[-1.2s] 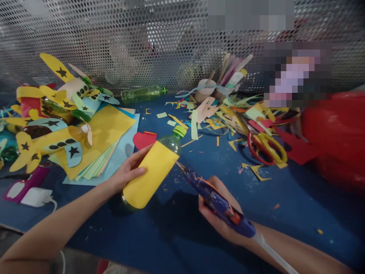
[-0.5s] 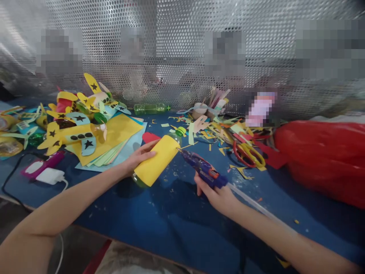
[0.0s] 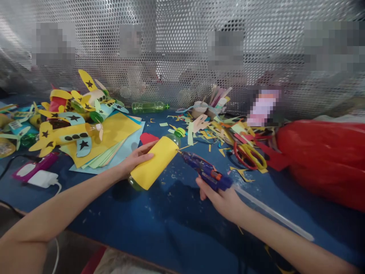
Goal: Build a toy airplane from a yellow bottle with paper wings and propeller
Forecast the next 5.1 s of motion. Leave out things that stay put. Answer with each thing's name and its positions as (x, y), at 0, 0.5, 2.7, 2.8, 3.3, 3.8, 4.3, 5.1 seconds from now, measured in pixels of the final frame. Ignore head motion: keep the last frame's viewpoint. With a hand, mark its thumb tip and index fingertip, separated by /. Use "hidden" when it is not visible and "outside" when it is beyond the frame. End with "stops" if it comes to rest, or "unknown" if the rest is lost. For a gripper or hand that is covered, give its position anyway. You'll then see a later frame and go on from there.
green bottle wrapped in yellow paper: (155, 162) (155, 162) (155, 157) (155, 157) (129, 128) (139, 140) (146, 149) (149, 153)
blue hot glue gun: (205, 175) (207, 170) hidden hidden (282, 183) stops
red paper wing: hidden hidden hidden hidden (149, 145) (161, 142) (178, 162) (189, 166)
red paper wing: (148, 139) (149, 139) (143, 138) (144, 138) (141, 138) (139, 138) (136, 138) (140, 138)
left hand: (155, 154)/(158, 141) (156, 154)/(160, 141) (154, 150)/(155, 139) (154, 149)/(154, 138) (122, 120)/(126, 117) (135, 131)/(140, 128) (145, 138)/(149, 134) (148, 143)/(151, 136)

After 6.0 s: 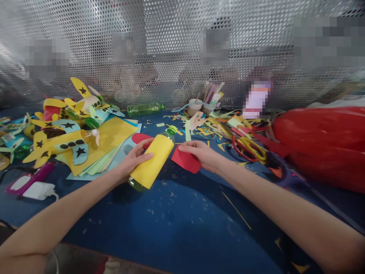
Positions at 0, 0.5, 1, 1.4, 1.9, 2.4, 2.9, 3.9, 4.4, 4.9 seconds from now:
red paper wing: (186, 160) (185, 162) (185, 162) (185, 162) (183, 162) (183, 158) (182, 158) (181, 157) (175, 144) (187, 149)
red paper wing: (140, 139) (143, 139) (141, 138) (139, 137) (142, 137) (141, 141) (137, 143) (132, 143) (124, 143) (130, 146)
left hand: (155, 153)/(155, 141) (157, 155)/(156, 141) (160, 158)/(157, 143) (159, 158)/(153, 139) (146, 144)/(133, 127) (139, 141)/(131, 128) (144, 142)/(150, 141) (149, 146)/(156, 150) (148, 145)/(147, 144) (154, 154)/(149, 142)
right hand: (177, 148)/(178, 150) (174, 149)/(178, 152) (173, 150)/(177, 152) (174, 149)/(175, 152) (174, 153)/(173, 154) (175, 150)/(174, 151) (175, 150)/(176, 151) (177, 149)/(173, 150) (190, 130)/(177, 143) (171, 154)/(168, 156)

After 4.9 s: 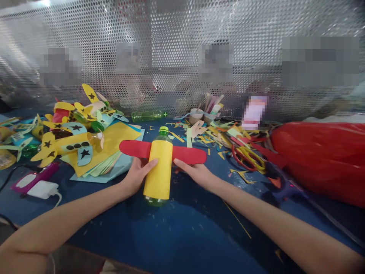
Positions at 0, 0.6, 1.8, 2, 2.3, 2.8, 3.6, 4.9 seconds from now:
green bottle wrapped in yellow paper: (159, 168) (165, 168) (170, 165) (176, 163) (177, 164) (171, 158) (162, 151) (165, 136)
red paper wing: (189, 155) (193, 154) (193, 148) (195, 142) (194, 144) (187, 138) (169, 133) (166, 124)
red paper wing: (135, 149) (142, 147) (142, 148) (146, 150) (147, 150) (140, 148) (134, 150) (146, 143)
left hand: (158, 158)/(153, 147) (163, 165)/(156, 150) (162, 164)/(159, 150) (166, 166)/(164, 156) (169, 171)/(167, 159) (168, 169)/(159, 151) (158, 158)/(155, 142) (164, 171)/(169, 169)
right hand: (174, 159)/(171, 161) (177, 154)/(175, 155) (178, 153)/(174, 153) (182, 150)/(180, 148) (182, 151)/(179, 149) (178, 153)/(174, 148) (170, 168)/(176, 148) (180, 154)/(184, 148)

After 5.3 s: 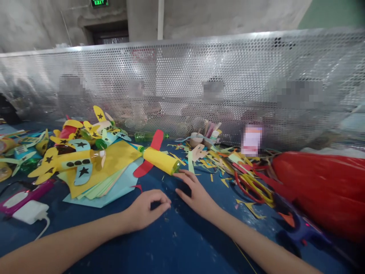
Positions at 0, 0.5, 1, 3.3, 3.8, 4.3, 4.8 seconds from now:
green bottle wrapped in yellow paper: (161, 161) (165, 153) stops
red paper wing: (143, 169) (149, 159) stops
large yellow paper sheet: (111, 164) (111, 164) (113, 160) (204, 231) (200, 225) (195, 240) (189, 226)
left hand: (169, 204)/(169, 211) (156, 181)/(159, 182) (124, 163)/(119, 160) outside/(190, 268) outside/(196, 265) outside/(194, 258) outside
right hand: (178, 188)/(172, 175) (177, 188)/(172, 175) (177, 188)/(173, 186) unknown

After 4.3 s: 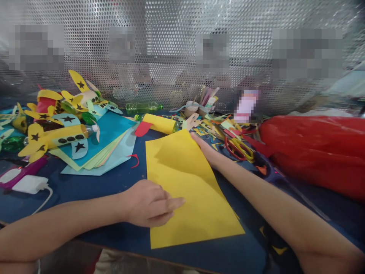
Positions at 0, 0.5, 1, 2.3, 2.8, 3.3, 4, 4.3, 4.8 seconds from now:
large yellow paper sheet: (187, 190) (182, 181) (178, 160) (163, 161) (172, 158) (167, 156) (170, 153) stops
left hand: (172, 216)/(186, 202) (176, 256)/(179, 221) (173, 209)/(171, 184) (177, 239)/(179, 201) (157, 186)/(160, 182) (154, 185)/(153, 177) (143, 166)/(145, 160) stops
right hand: (190, 133)/(180, 136) (196, 130)/(194, 133) (191, 133)/(191, 129) (198, 130)/(201, 130) (208, 154)/(206, 149) (188, 173)/(190, 173) (197, 161)/(204, 163) (195, 160)/(203, 161) (196, 163)/(203, 165)

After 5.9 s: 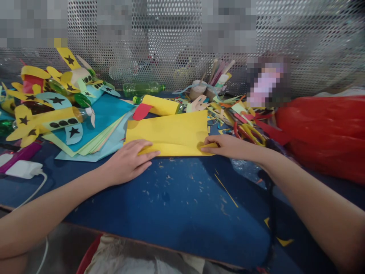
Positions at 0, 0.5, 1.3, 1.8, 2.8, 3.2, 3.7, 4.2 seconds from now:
large yellow paper sheet: (168, 135) (168, 134) (168, 138) (168, 139) (160, 140) (162, 136) (163, 130) (163, 133)
left hand: (148, 161)/(157, 151) (141, 146)/(135, 142) (139, 165)/(138, 164) (136, 157)/(132, 160) (151, 186)/(148, 184) (151, 177)/(150, 177) (138, 148)/(136, 148) (141, 164)/(152, 160)
right hand: (199, 149)/(207, 150) (200, 143)/(208, 146) (210, 156)/(210, 155) (209, 156)/(211, 156) (211, 140)/(201, 139) (212, 137)/(203, 134) (202, 144)/(201, 144) (210, 127)/(206, 120)

